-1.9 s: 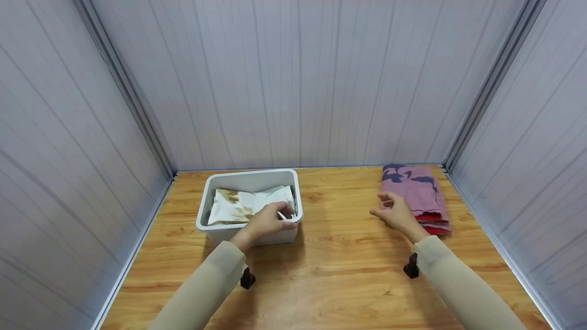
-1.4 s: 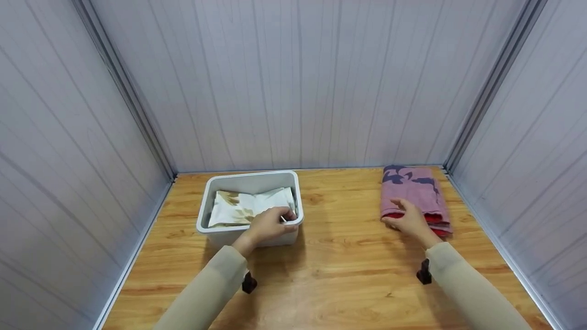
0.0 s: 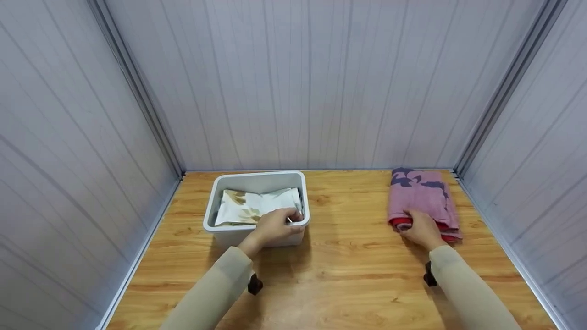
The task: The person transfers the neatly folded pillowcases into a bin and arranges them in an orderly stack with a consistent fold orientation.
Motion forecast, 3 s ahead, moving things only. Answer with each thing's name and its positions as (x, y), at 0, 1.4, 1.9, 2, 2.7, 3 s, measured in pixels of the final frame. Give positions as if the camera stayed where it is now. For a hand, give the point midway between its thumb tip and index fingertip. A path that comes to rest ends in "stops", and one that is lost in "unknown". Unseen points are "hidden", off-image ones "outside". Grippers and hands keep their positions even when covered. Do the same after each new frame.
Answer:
folded pink patterned pillowcase with red layers: (422, 204) (411, 214) (400, 223) stops
left hand: (299, 225) (299, 225) (299, 224) (299, 224) (301, 213) (311, 206)
right hand: (400, 219) (386, 227) (371, 237) (370, 238) (372, 228) (381, 219)

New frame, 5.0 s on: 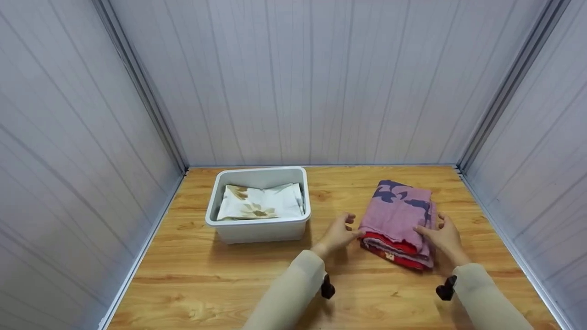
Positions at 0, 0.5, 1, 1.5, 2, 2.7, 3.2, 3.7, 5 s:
folded pink patterned pillowcase with red layers: (398, 222) (399, 222) (398, 221) (391, 225) (386, 226) (376, 231) (369, 235) (366, 238) (368, 232)
left hand: (357, 223) (362, 226) (365, 225) (361, 226) (358, 223) (347, 223) (341, 221) (337, 224) (323, 226)
right hand: (426, 218) (422, 224) (419, 227) (410, 230) (402, 232) (409, 222) (403, 209) (387, 196) (390, 197)

